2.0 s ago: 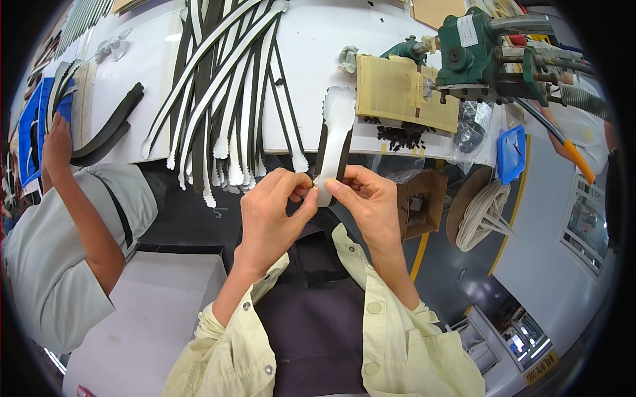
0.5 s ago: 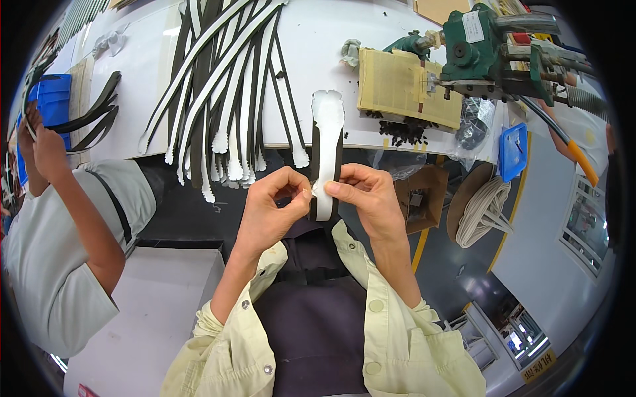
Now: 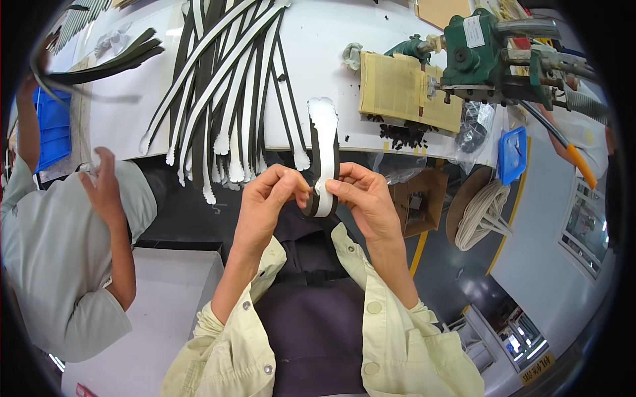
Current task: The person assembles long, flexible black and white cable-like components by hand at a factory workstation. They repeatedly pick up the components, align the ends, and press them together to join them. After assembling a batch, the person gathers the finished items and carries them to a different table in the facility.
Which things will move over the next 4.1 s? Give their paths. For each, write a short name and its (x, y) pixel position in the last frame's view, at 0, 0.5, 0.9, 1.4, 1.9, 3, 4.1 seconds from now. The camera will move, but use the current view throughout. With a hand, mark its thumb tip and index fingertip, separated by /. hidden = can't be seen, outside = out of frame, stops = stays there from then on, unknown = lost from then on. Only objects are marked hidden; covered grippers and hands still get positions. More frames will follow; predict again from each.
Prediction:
black and white strap: (324, 185) (331, 184) (352, 179) (376, 192) (335, 141) (342, 7) (342, 7)
left hand: (297, 178)/(302, 186) (318, 192)/(315, 190) (342, 199)/(344, 202) (366, 236)/(372, 227) (342, 198)/(343, 175) (255, 97)/(279, 91) (369, 124)/(368, 113)
right hand: (333, 183)/(326, 172) (335, 184)/(333, 174) (359, 194)/(358, 184) (390, 206)/(372, 181) (359, 195)/(334, 164) (359, 92)/(322, 79) (367, 140)/(372, 127)

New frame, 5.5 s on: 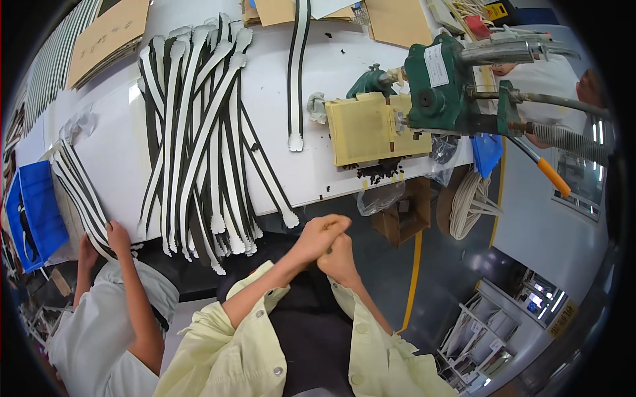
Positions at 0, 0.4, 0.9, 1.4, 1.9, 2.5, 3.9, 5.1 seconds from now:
left hand: (345, 224)/(347, 221) (321, 192)/(332, 197) (366, 212)/(359, 183) (354, 199)/(356, 208) (363, 212)/(366, 212) (370, 197)/(364, 195) (222, 204)/(225, 200) (148, 146)/(142, 151)
right hand: (320, 235)/(318, 233) (321, 197)/(319, 207) (356, 194)/(350, 169) (338, 239)/(343, 210) (364, 244)/(370, 215) (396, 268)/(388, 236) (290, 164)/(284, 165) (260, 148)/(255, 143)

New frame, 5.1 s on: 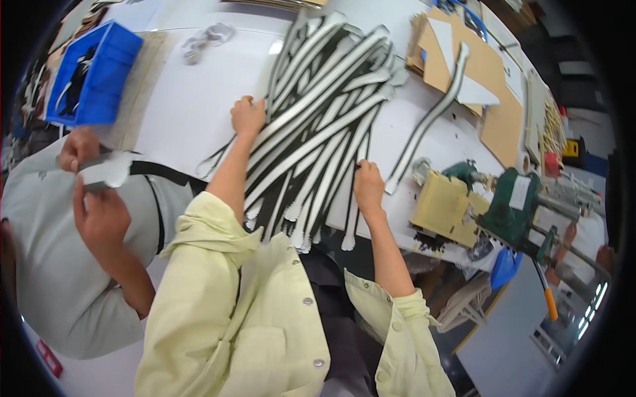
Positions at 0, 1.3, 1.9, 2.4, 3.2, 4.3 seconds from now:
black and white strap: hidden hidden hidden (135, 182) (150, 224) (191, 259)
left hand: (261, 100)/(249, 99) (271, 136)/(256, 131) (270, 136)/(262, 133) (271, 167)/(267, 163) (206, 262)/(232, 238) (191, 219)/(192, 235)
right hand: (362, 172)/(361, 165) (369, 170)/(371, 171) (372, 192)/(367, 191) (183, 209)/(186, 193) (262, 267)/(257, 258) (298, 313)/(274, 301)

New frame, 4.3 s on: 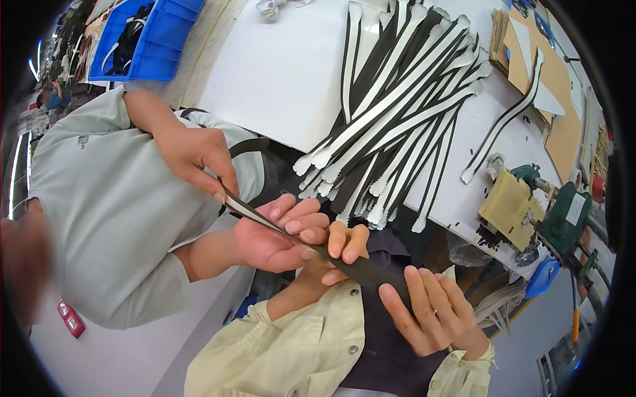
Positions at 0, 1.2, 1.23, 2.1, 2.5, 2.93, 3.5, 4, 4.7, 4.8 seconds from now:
black and white strap: (288, 233) (334, 202) (337, 203) (368, 132) (403, 100) (397, 94) (393, 102) (402, 101) (404, 110) (406, 111)
bundle of black and white straps: (397, 114) (397, 114) (397, 114) (397, 114) (397, 114) (397, 114) (399, 107) (402, 109) (410, 113) (411, 115)
left hand: (287, 187)/(287, 206) (330, 195)/(364, 212) (331, 195)/(365, 212) (321, 63)/(317, 41) (397, 52)/(390, 44) (324, 104)/(313, 97) (353, 103)/(342, 110) (383, 117)/(360, 116) (394, 135)/(385, 136) (396, 137)/(387, 138)
right hand: (404, 297)/(385, 284) (418, 277)/(408, 265) (419, 277)/(409, 264) (428, 237)/(417, 227) (391, 201)/(381, 206) (375, 202)/(369, 208) (434, 155)/(437, 155) (427, 141)/(426, 146) (415, 137)/(411, 138) (416, 140)/(412, 141)

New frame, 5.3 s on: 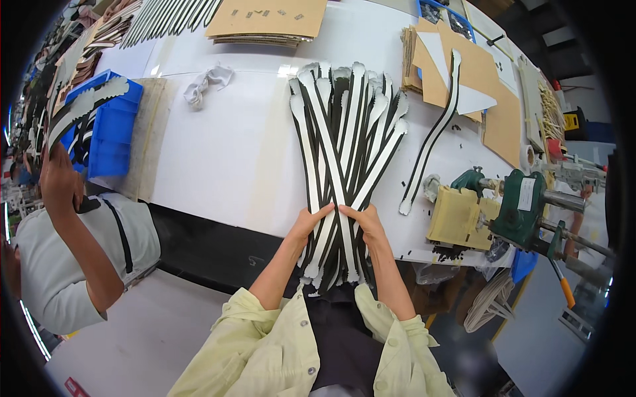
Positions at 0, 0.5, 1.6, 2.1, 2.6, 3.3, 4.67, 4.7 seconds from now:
black and white strap: (333, 174) (349, 145) hidden hidden hidden hidden hidden hidden
bundle of black and white straps: (340, 174) (353, 151) (342, 159) stops
left hand: (332, 206)/(329, 206) (359, 177)/(363, 181) (334, 226)/(343, 208) (322, 212)/(328, 204) (303, 217)/(315, 201) (307, 178)/(299, 161) (298, 198)/(308, 194) (298, 198)/(309, 193)
right hand: (342, 208)/(346, 199) (372, 163)/(375, 158) (342, 244)/(340, 237) (331, 270)/(333, 259) (348, 234)/(353, 219) (352, 213)/(355, 210) (319, 227)/(330, 217) (320, 227)/(331, 217)

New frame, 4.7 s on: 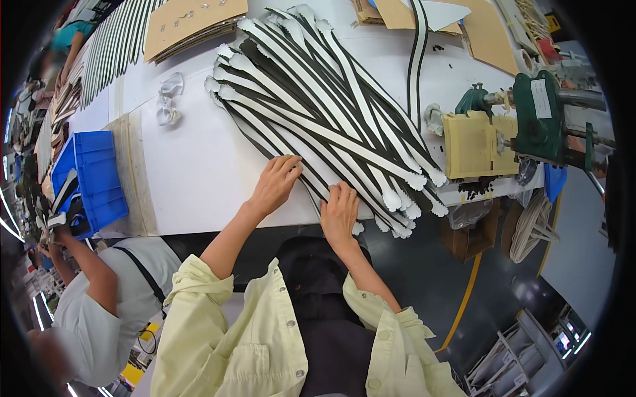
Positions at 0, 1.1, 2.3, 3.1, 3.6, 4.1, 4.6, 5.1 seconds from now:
bundle of black and white straps: (323, 124) (323, 124) (323, 124) (301, 131) (300, 131) (322, 127) (317, 134) (327, 151)
left hand: (292, 177)/(300, 169) (307, 192)/(308, 183) (282, 187)/(286, 183) (289, 165)/(289, 164) (305, 163)/(303, 161) (333, 158)/(344, 151) (304, 159)/(337, 152) (335, 189)/(344, 189)
right hand: (326, 200)/(333, 186) (333, 195)/(330, 188) (386, 91)/(395, 90) (331, 133)/(346, 143) (328, 146)/(330, 147) (356, 138)/(362, 141) (352, 149)/(356, 145) (346, 183)/(352, 176)

